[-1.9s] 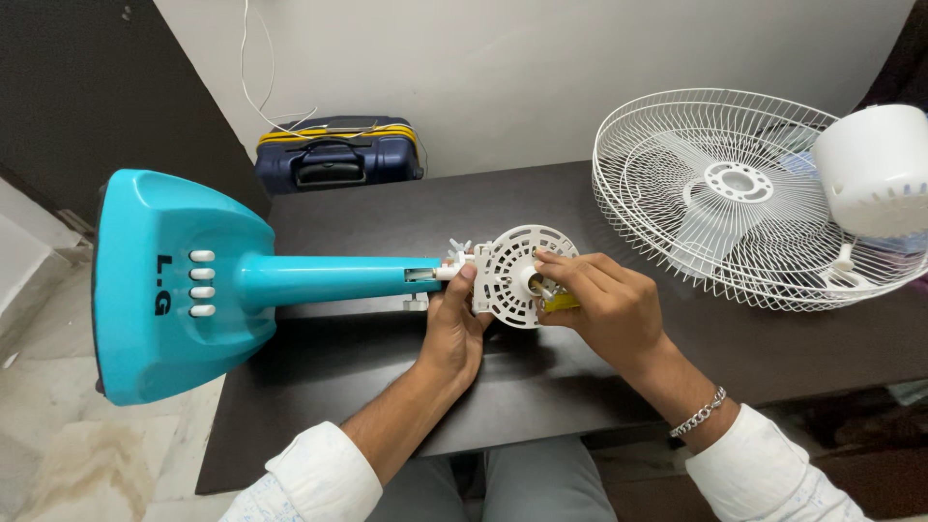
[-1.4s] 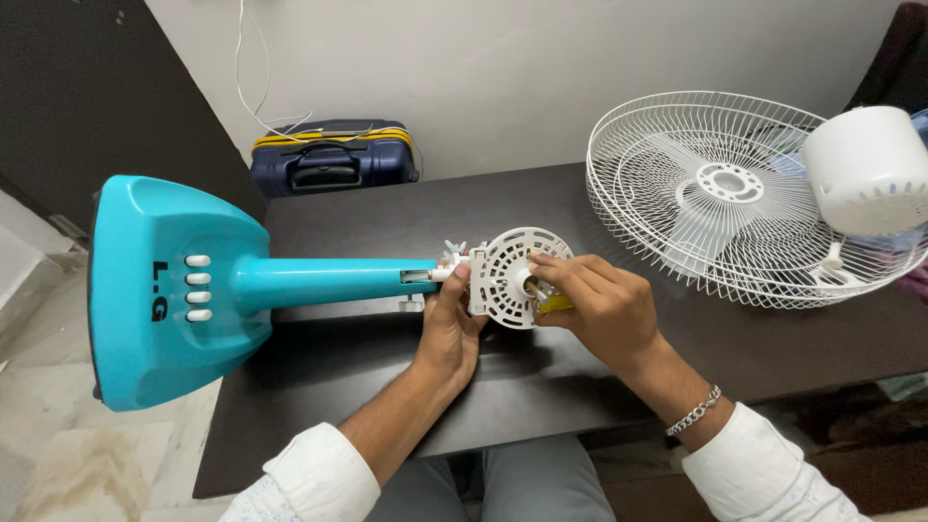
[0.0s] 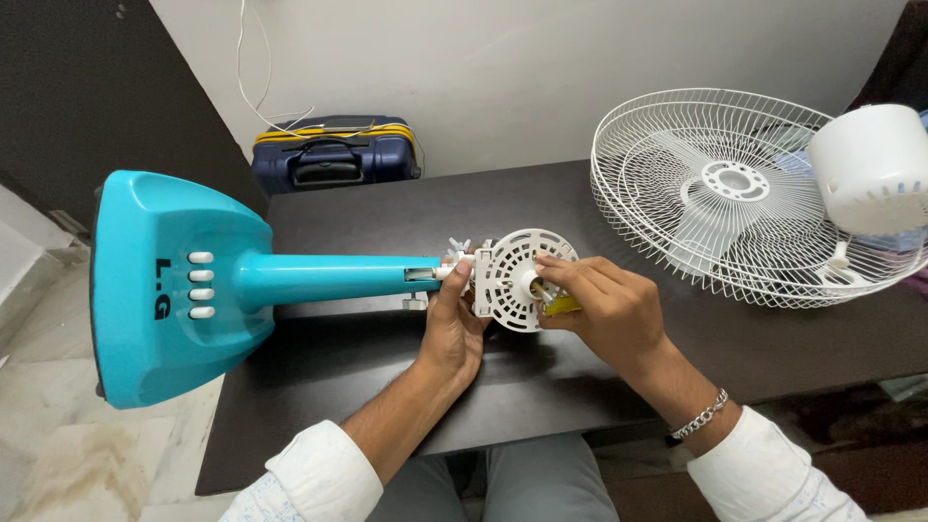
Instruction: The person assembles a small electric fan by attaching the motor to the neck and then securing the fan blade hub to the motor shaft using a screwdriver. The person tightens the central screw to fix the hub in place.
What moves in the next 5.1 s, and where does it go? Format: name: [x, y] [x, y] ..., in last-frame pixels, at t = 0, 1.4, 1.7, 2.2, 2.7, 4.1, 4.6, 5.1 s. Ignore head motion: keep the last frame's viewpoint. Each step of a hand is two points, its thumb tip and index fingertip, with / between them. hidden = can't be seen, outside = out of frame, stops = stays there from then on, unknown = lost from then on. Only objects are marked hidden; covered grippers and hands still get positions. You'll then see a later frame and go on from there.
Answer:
yellow-handled screwdriver: [560, 304] [557, 303] [558, 302] [570, 302] [564, 295] [575, 267] [541, 265] [564, 260]
left hand: [465, 265]/[481, 250] [487, 270]/[480, 253] stops
right hand: [537, 318]/[541, 268] [542, 311]/[531, 262] [540, 308]/[533, 260] [541, 308]/[543, 263] [541, 299]/[538, 260] [558, 280]/[541, 245] [540, 271]/[531, 251] [551, 272]/[550, 245]

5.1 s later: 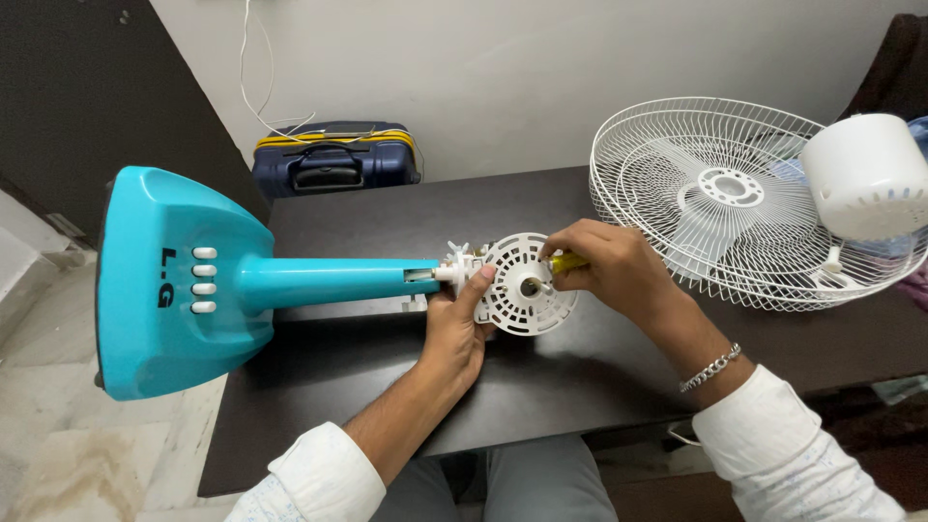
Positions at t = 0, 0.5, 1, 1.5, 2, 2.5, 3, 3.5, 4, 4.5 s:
yellow-handled screwdriver: [563, 264] [716, 218] [638, 291] [617, 331] [530, 304] [610, 261] [595, 298] [611, 314] hidden hidden
small dark screw: [550, 283] [690, 237] hidden hidden hidden hidden [621, 272] stops
right hand: [550, 277]/[550, 250] [683, 241]/[695, 218] [633, 303]/[636, 280] [568, 318]/[581, 296] [520, 310]/[514, 275] [553, 268]/[573, 228] [599, 314]/[600, 281] [584, 295]/[587, 263] [500, 301]/[497, 258] [503, 295]/[513, 282]

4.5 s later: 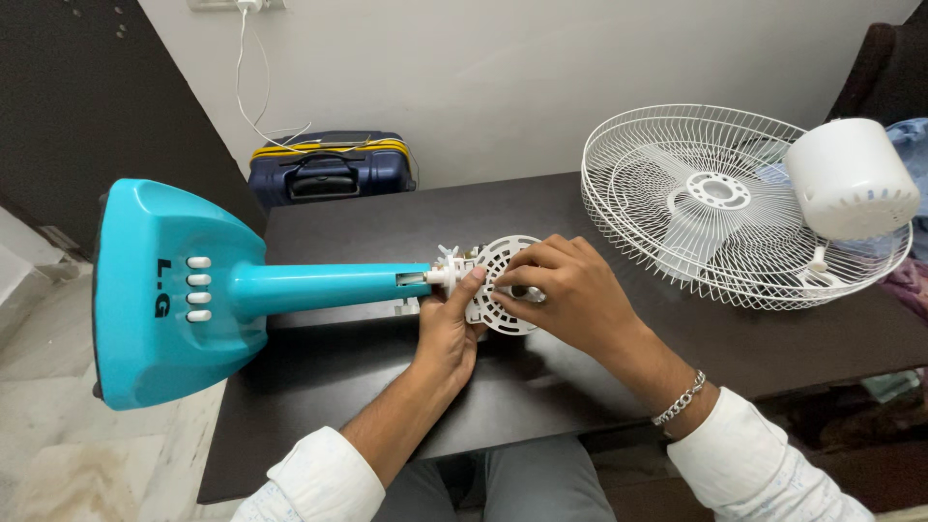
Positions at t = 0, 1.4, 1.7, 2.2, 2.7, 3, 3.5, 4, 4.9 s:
right hand: [494, 297]/[504, 284] [498, 303]/[501, 290] [505, 301]/[506, 288] [500, 304]/[503, 292] [497, 294]/[496, 286] [505, 330]/[498, 290] [526, 315]/[531, 273] [512, 295]/[525, 270] [509, 296]/[525, 271]

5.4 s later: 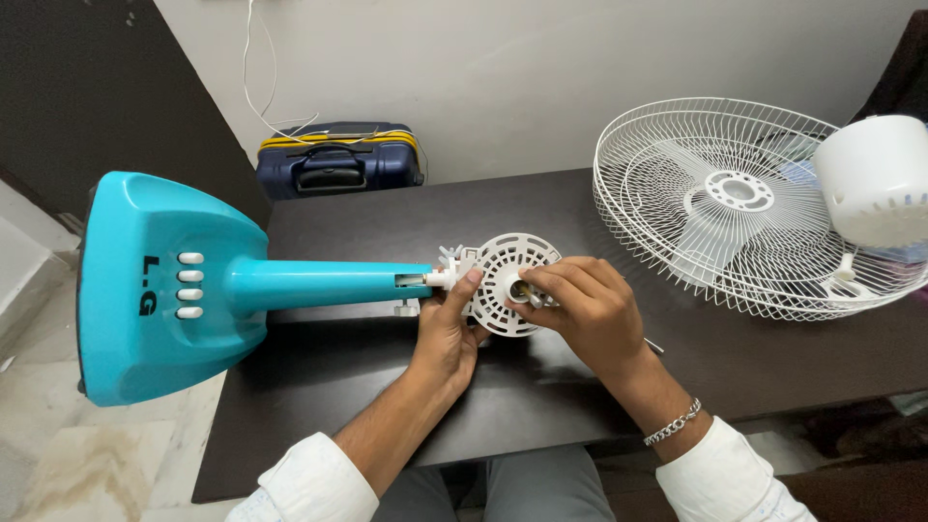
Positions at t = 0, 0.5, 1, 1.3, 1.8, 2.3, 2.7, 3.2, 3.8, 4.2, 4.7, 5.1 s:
turquoise fan stand with white motor head: [260, 286] [259, 289] [257, 290] [262, 290] [267, 298] [262, 306] [261, 302] [262, 303] [251, 310] [252, 308] [252, 305] [254, 299]
left hand: [476, 273]/[476, 264] [482, 280]/[482, 265] [473, 275]/[474, 267] [454, 266]/[475, 267] [458, 277]/[479, 282] [499, 359]/[496, 253] [491, 329]/[478, 236] [482, 335]/[470, 244] [481, 348]/[464, 256] [485, 343]/[466, 258] [484, 342]/[468, 257] [480, 345]/[474, 252]
right hand: [512, 301]/[526, 275] [516, 296]/[528, 268] [512, 300]/[526, 272] [512, 298]/[527, 270] [519, 284]/[530, 250] [518, 286]/[529, 251] [518, 291]/[527, 257] [522, 298]/[528, 263] [523, 310]/[528, 274] [522, 314]/[527, 277] [523, 316]/[530, 283] [523, 318]/[534, 290]

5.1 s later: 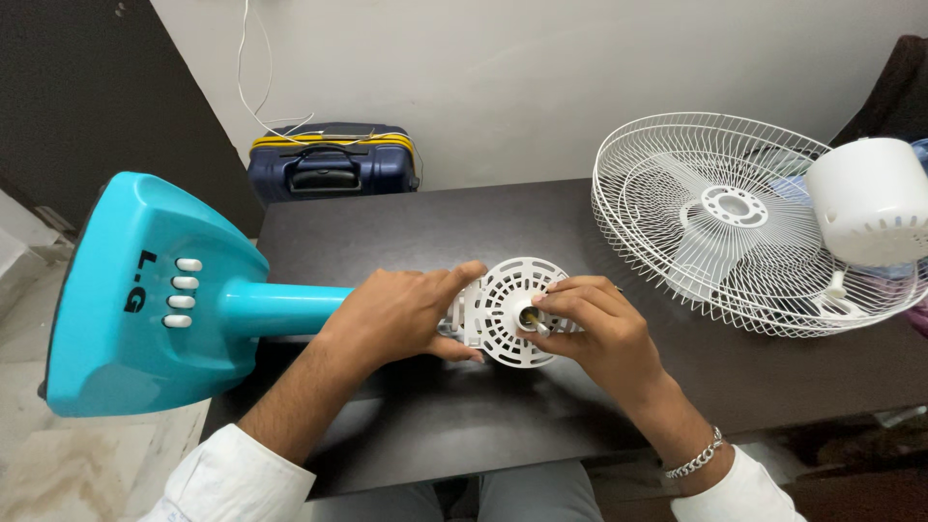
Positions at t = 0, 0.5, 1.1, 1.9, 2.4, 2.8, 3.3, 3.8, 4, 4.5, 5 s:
right hand: [525, 333]/[537, 305] [526, 332]/[544, 305] [524, 333]/[545, 307] [527, 332]/[541, 302] [559, 315]/[558, 290] [557, 294]/[544, 275] [541, 303]/[544, 283] [541, 305]/[541, 283] [537, 308]/[539, 289] stops

